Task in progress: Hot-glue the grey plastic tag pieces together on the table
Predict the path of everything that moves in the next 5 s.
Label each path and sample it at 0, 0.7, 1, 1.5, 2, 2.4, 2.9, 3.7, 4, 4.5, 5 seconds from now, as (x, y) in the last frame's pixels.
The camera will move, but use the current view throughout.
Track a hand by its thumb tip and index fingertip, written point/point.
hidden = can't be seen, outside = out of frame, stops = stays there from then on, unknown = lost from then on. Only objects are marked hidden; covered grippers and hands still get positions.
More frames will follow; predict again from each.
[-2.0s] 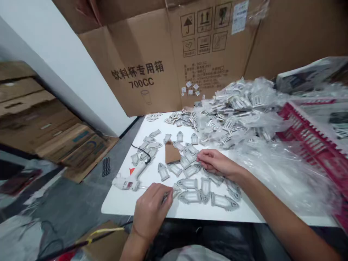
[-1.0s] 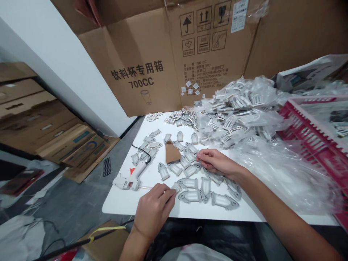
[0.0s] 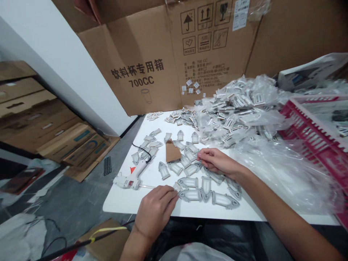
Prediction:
grey plastic tag piece: (177, 187) (180, 180) (184, 173) (183, 170) stops
grey plastic tag piece: hidden hidden hidden hidden hidden hidden hidden (180, 205) (180, 193) (181, 190) hidden
grey plastic tag piece: hidden hidden hidden hidden hidden hidden hidden (181, 215) (174, 205) (177, 205) (179, 204)
left hand: (176, 196)/(179, 197) (177, 195)/(187, 187) (180, 186)/(191, 176) (177, 164)/(178, 161) (176, 140)/(175, 141) (177, 118)/(173, 115) (175, 121)/(171, 119) (183, 212)/(185, 202) (182, 204)/(175, 192) (179, 215)/(180, 203) (207, 169)/(210, 161)
right hand: (196, 153)/(199, 161) (196, 153)/(199, 160) (196, 152)/(199, 159) (199, 148)/(202, 155) (200, 147)/(202, 154) (203, 139)/(203, 150) (203, 140)/(203, 151) (200, 145)/(202, 154) (200, 145)/(203, 153) (204, 140)/(201, 154) (204, 141)/(195, 157)

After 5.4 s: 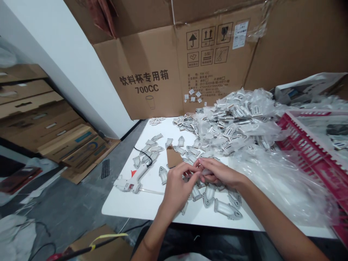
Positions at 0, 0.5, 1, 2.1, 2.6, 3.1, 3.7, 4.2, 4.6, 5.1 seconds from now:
left hand: (198, 174)/(200, 175) (199, 178)/(200, 183) (195, 178)/(192, 181) (183, 190)/(185, 195) (183, 189)/(184, 195) (179, 189)/(183, 194) (178, 192)/(182, 198) (184, 197)/(186, 197) (201, 172)/(198, 172) (175, 189)/(178, 189)
right hand: (198, 159)/(197, 171) (196, 164)/(194, 174) (195, 172)/(194, 180) (198, 159)/(196, 164) (198, 159)/(196, 164) (197, 160)/(196, 164) (197, 160)/(196, 164) (197, 160)/(196, 163) (196, 166)/(195, 165) (197, 162)/(198, 164)

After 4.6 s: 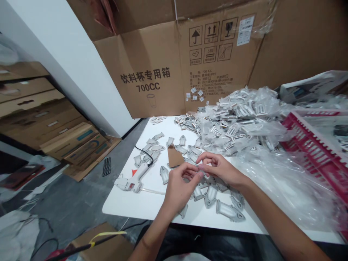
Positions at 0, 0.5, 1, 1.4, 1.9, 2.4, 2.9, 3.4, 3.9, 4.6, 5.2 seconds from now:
brown cardboard scrap: (175, 157) (175, 157) (175, 157) (175, 157) (175, 157) (175, 157) (175, 157) (173, 153) (170, 119) (170, 125) (170, 125)
grey plastic tag piece: (187, 183) (186, 172) stops
grey plastic tag piece: (183, 210) (183, 210) (182, 209) (181, 213) (182, 214) (188, 199) (190, 186) (188, 184) stops
left hand: (204, 173)/(200, 172) (176, 189)/(180, 189) (176, 205)/(180, 207) (178, 208)/(181, 211) (179, 220)/(181, 219) (186, 204)/(191, 201) (187, 185)/(189, 185) (169, 160)/(173, 159) (167, 124)/(167, 124) (184, 124)/(182, 121) (182, 116)/(178, 115)
right hand: (198, 166)/(197, 165) (199, 162)/(200, 164) (199, 162)/(200, 165) (199, 162)/(200, 164) (199, 161)/(200, 164) (199, 160)/(201, 163) (201, 157)/(202, 160) (202, 156)/(203, 159) (202, 155)/(204, 158) (210, 144)/(207, 152) (220, 141)/(215, 145)

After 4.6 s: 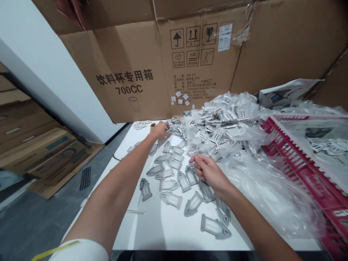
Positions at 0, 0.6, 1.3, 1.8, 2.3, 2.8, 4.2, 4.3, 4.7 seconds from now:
grey plastic tag piece: hidden hidden outside (149, 246) stops
grey plastic tag piece: hidden hidden hidden (136, 239) (131, 260) hidden (141, 236) stops
grey plastic tag piece: hidden hidden hidden hidden hidden hidden outside outside (178, 244)
left hand: (170, 131)/(168, 127) (167, 123)/(164, 122) (140, 252)/(158, 246) (136, 249)/(147, 235) (138, 249)/(143, 238) (157, 190)/(156, 182) outside outside outside/(175, 259)
right hand: (193, 155)/(191, 164) (203, 151)/(199, 156) (194, 167)/(196, 162) (194, 166)/(196, 163) (194, 167)/(195, 164) (189, 169)/(186, 164) (193, 166)/(193, 161) (192, 165)/(193, 162) (188, 166)/(192, 164)

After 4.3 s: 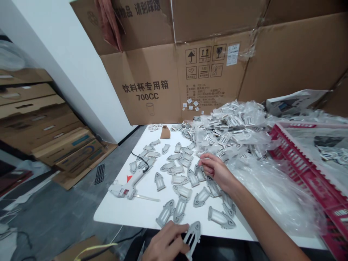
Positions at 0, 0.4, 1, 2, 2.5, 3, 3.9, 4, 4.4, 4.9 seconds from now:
grey plastic tag piece: (192, 239) (187, 223) (182, 211) (186, 209) (186, 209) (187, 208) (188, 207) (187, 206) (188, 204) (188, 202)
left hand: (183, 253)/(185, 253) (176, 240)/(185, 234) (180, 226)/(184, 222) (178, 214)/(185, 218) (180, 216)/(187, 222) (180, 217)/(188, 221) (189, 224)/(191, 223) (189, 223)/(191, 223) (190, 225)/(195, 219) (191, 223)/(195, 219)
right hand: (201, 160)/(202, 158) (198, 161)/(201, 160) (188, 186)/(188, 183) (188, 176)/(192, 178) (189, 175)/(192, 177) (189, 173)/(192, 177) (189, 176)/(192, 177) stops

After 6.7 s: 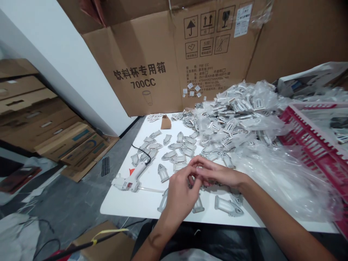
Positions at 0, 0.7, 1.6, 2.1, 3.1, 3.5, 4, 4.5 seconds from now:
left hand: (200, 176)/(202, 180) (178, 189)/(180, 189) (183, 190)/(182, 194) (182, 190)/(183, 193) (181, 191)/(185, 196) (186, 180)/(184, 180) (166, 180)/(167, 178) (166, 196)/(163, 191)
right hand: (196, 169)/(190, 169) (195, 159)/(196, 161) (196, 158)/(197, 160) (196, 158)/(197, 160) (195, 158)/(197, 160) (194, 169)/(192, 162) (194, 165)/(193, 166) (194, 164)/(194, 166)

